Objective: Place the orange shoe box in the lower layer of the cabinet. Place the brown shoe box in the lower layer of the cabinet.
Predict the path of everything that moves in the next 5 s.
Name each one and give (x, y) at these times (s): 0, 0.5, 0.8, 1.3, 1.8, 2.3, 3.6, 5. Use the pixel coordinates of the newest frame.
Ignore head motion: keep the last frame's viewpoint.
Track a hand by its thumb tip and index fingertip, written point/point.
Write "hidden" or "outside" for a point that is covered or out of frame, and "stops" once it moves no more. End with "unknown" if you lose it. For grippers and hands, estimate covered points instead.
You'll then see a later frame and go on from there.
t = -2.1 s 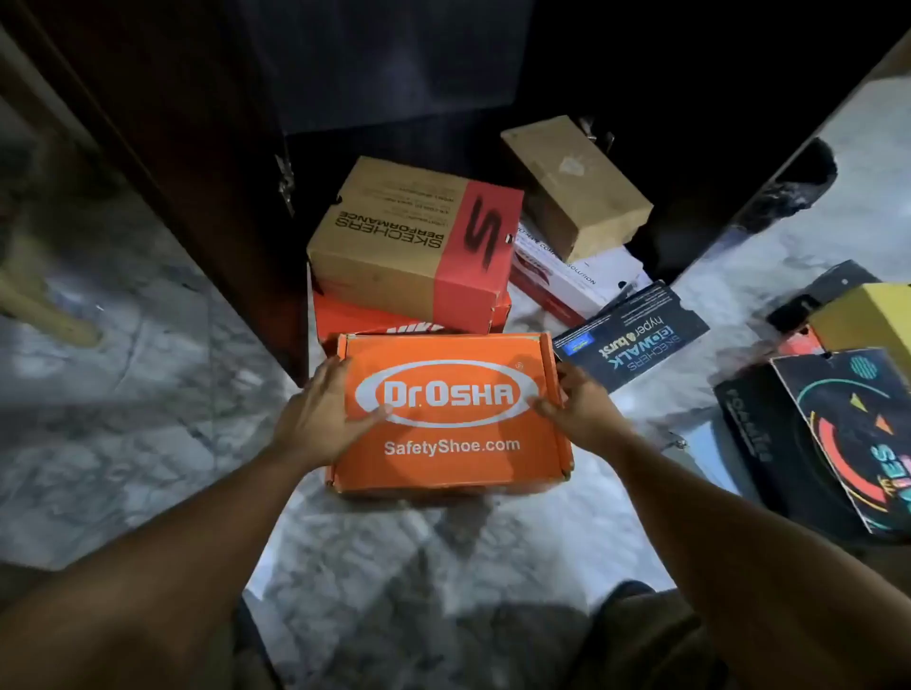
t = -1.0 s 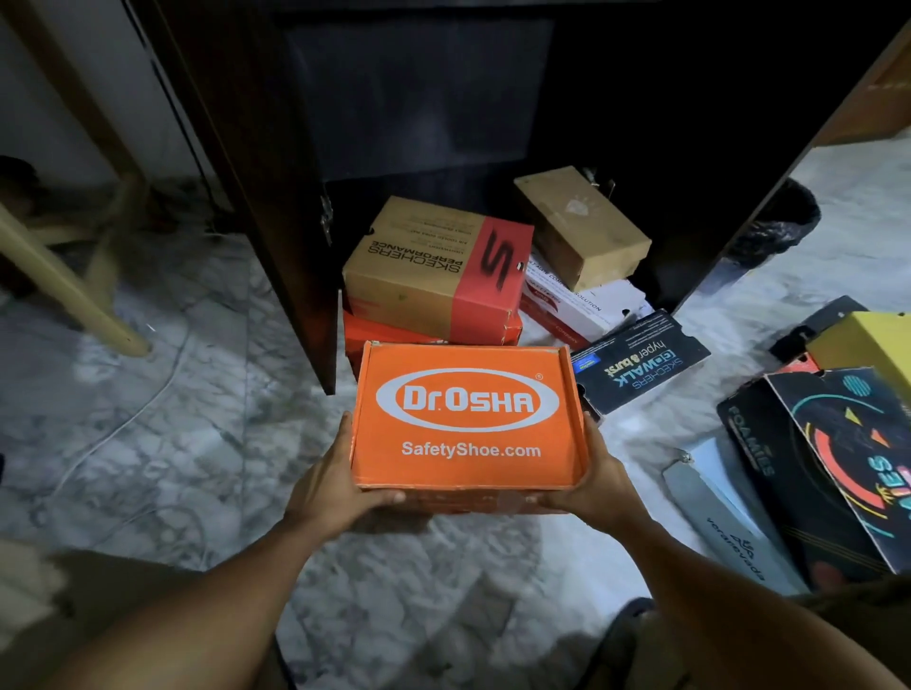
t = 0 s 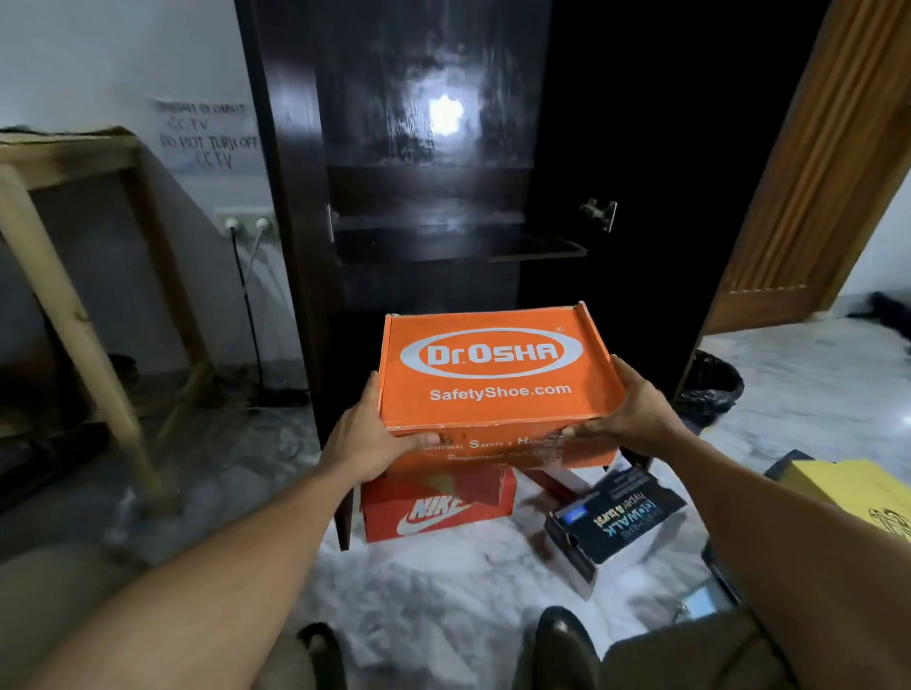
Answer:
orange Dr. Osha shoe box: (498, 387) (465, 332) (449, 314) (430, 326) (421, 350) (417, 348) (428, 355) (428, 355)
brown and red Skechers shoe box: (445, 421) (445, 421) (445, 421) (445, 421) (445, 421) (445, 421) (466, 431) (429, 321)
left hand: (446, 437)/(404, 374) (434, 362)/(405, 328) (422, 342)/(393, 311) (413, 353)/(379, 331) (392, 373)/(369, 355) (377, 366)/(360, 362) (444, 481)/(395, 439) (413, 367)/(375, 342)
right hand: (566, 437)/(601, 360) (520, 355)/(538, 316) (491, 333)/(514, 295) (471, 354)/(484, 327) (462, 363)/(477, 349) (458, 361)/(470, 351) (503, 478)/(520, 430) (454, 356)/(476, 333)

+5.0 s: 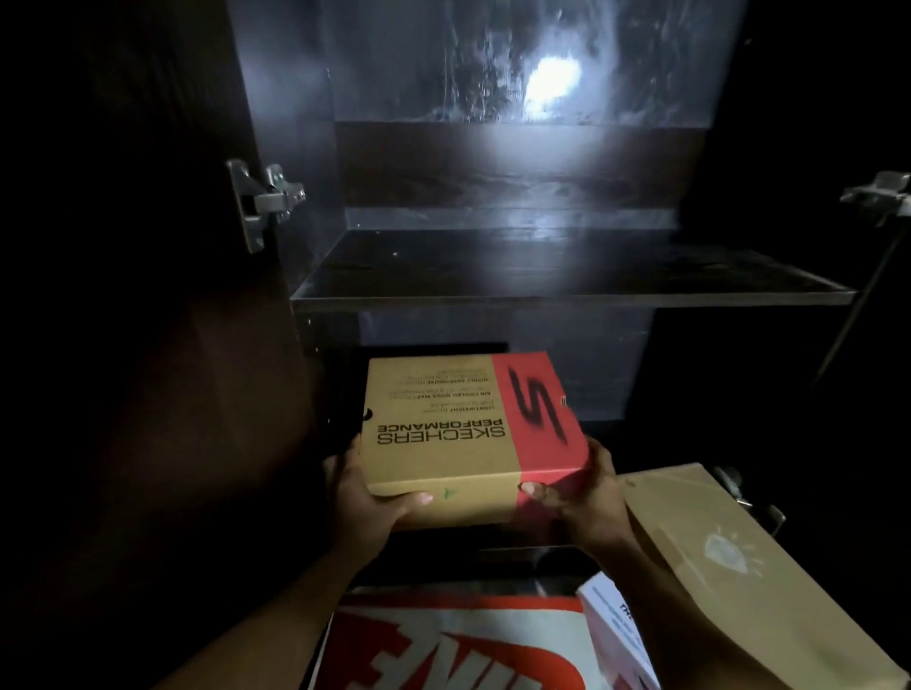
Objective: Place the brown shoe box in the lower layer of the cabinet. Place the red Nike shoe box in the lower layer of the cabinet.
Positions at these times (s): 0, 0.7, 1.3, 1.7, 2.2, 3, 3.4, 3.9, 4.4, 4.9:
brown and red Skechers shoe box: (470, 434) (447, 394) (467, 426) stops
red Nike shoe box: (455, 650) (455, 650) (455, 650) outside outside (506, 466) (490, 395) (463, 371) (450, 356) (445, 359)
left hand: (436, 502)/(376, 437) (404, 445)/(349, 406) (425, 616)/(362, 536) unknown
right hand: (521, 492)/(571, 439) (502, 457)/(544, 400) (533, 598)/(551, 550) outside outside (647, 632)/(689, 530) (583, 453)/(623, 395) (530, 389)/(593, 358) (509, 394)/(554, 343) (543, 406)/(582, 360)

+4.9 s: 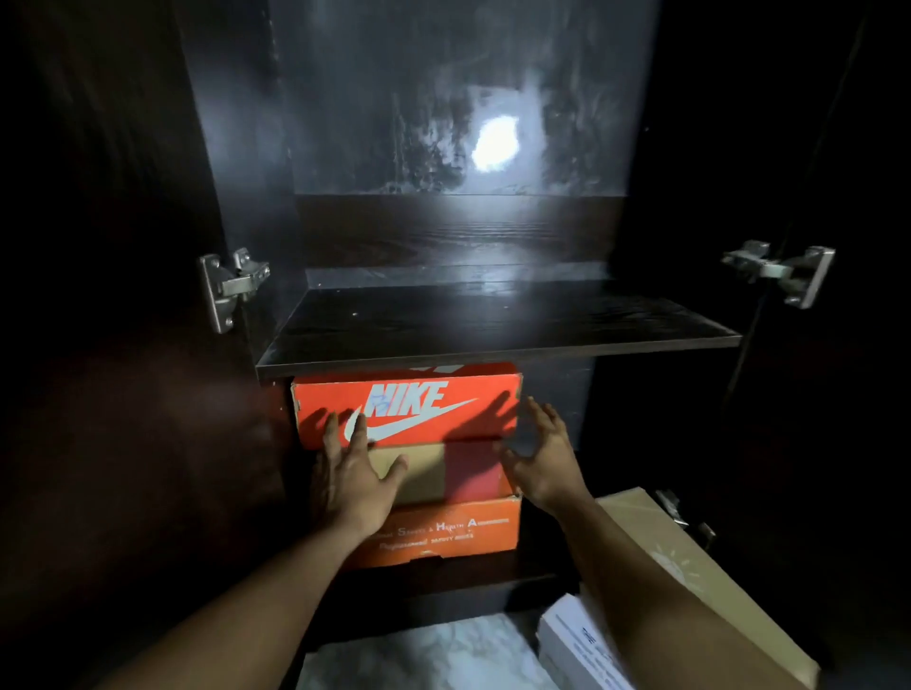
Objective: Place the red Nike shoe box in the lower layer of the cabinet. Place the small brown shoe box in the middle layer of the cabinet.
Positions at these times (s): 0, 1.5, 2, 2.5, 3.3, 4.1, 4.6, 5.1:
small brown shoe box with diamond logo: (690, 583) (660, 598) (647, 623) (650, 635) (678, 312) (654, 298) (646, 276) (644, 270)
left hand: (405, 453)/(357, 408) (597, 594)/(563, 489) (605, 655)/(542, 538) (615, 689)/(573, 575) (622, 356)/(548, 255) (649, 276)/(595, 263) (654, 294)/(600, 263) (645, 295)/(603, 265)
right hand: (496, 449)/(530, 403) (673, 689)/(763, 665) outside/(801, 677) outside/(808, 677) (808, 399)/outside (737, 312)/(778, 291) (673, 307)/(723, 282) (703, 310)/(732, 279)

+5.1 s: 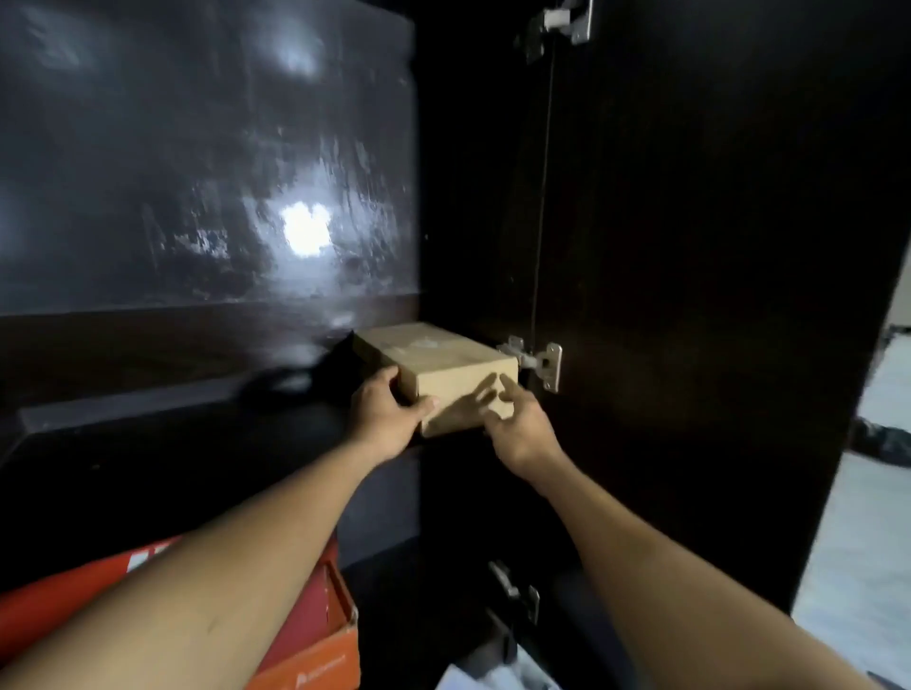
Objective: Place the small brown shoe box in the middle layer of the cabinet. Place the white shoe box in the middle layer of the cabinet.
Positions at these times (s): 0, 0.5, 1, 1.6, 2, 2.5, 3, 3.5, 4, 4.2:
small brown shoe box with diamond logo: (434, 373) (455, 406) stops
white and red Skechers Arch Fit shoe box: (477, 680) (477, 680) outside outside outside (556, 670) (510, 361) (463, 325) (445, 319) (444, 320)
left hand: (436, 399)/(398, 371) (484, 556)/(461, 529) outside outside outside outside/(417, 646) (410, 344)/(341, 306) (469, 339)/(441, 322) (455, 351)/(410, 306) (449, 352)/(405, 308)
right hand: (483, 408)/(501, 375) (606, 645)/(629, 597) outside outside outside outside/(746, 643) (575, 427)/(685, 362) (504, 342)/(546, 312) (485, 361)/(509, 325) (491, 368)/(505, 328)

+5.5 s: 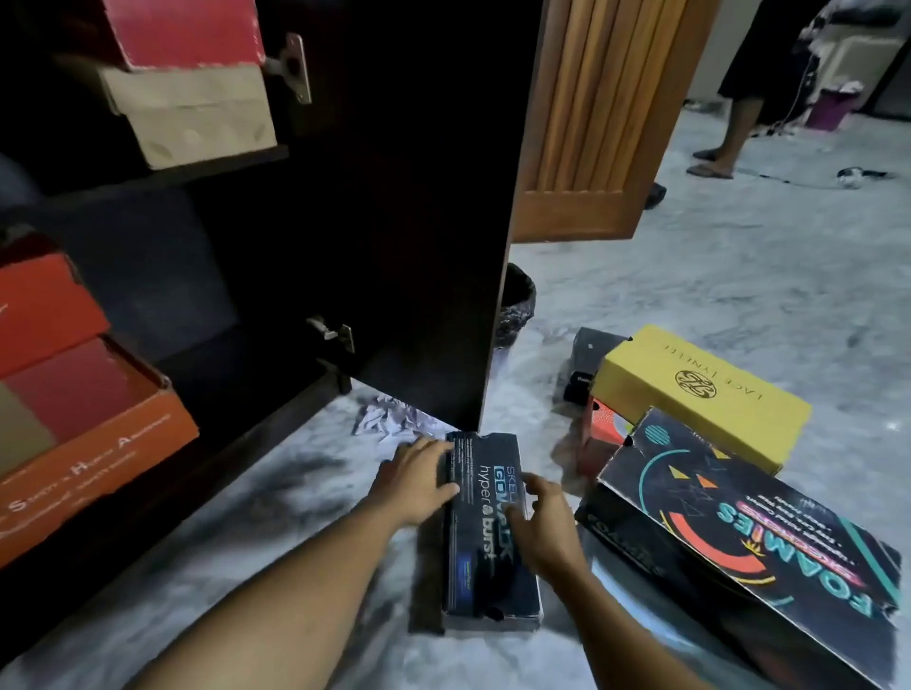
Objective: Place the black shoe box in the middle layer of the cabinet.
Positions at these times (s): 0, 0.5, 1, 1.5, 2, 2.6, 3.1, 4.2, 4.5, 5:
black Skechers GoWalk shoe box: (488, 526) (471, 530) (425, 547) (428, 545) (398, 375) outside outside outside outside outside
left hand: (458, 482)/(449, 439) (466, 506)/(463, 453) (405, 592)/(359, 542) (396, 603)/(338, 528) (339, 449)/(255, 357) outside outside outside outside (514, 18)/outside
right hand: (507, 501)/(518, 479) (486, 561)/(502, 550) (479, 522)/(518, 490) (462, 593)/(509, 516) (431, 435)/(490, 356) outside outside outside outside (707, 17)/outside

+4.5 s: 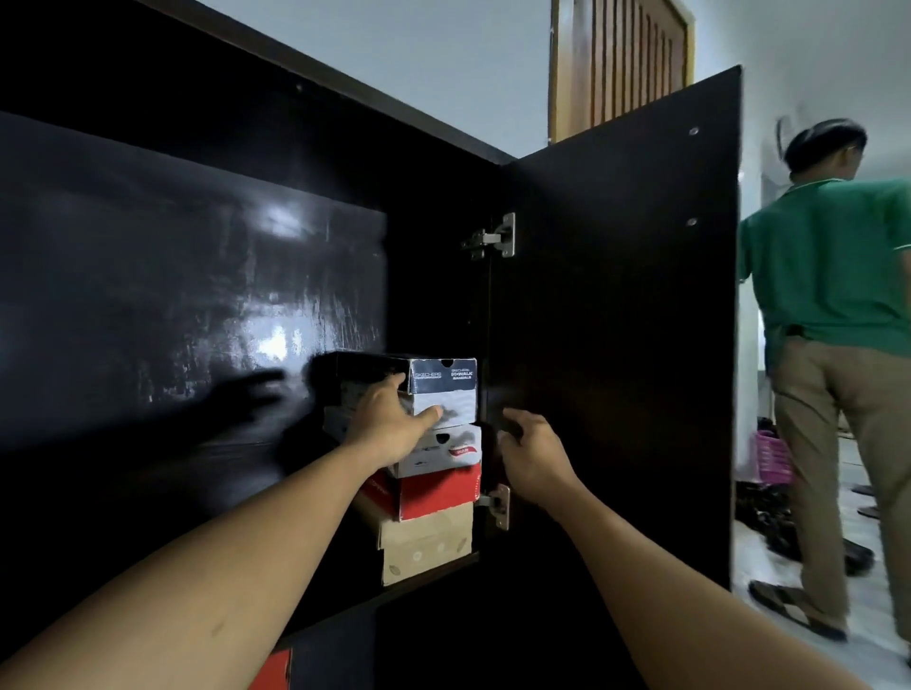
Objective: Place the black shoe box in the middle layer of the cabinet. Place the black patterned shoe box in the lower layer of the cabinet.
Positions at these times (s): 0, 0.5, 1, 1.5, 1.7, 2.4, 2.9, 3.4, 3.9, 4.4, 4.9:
black Skechers GoWalk shoe box: (416, 390) (434, 383) stops
black patterned Foamies shoe box: outside outside outside outside outside outside outside (178, 625) (137, 605) (111, 574) (112, 568)
left hand: (440, 408)/(402, 374) (775, 676)/(657, 569) outside outside outside outside outside outside outside (81, 640)/(7, 586) (97, 634)/(20, 580)
right hand: (507, 433)/(500, 424) outside unknown

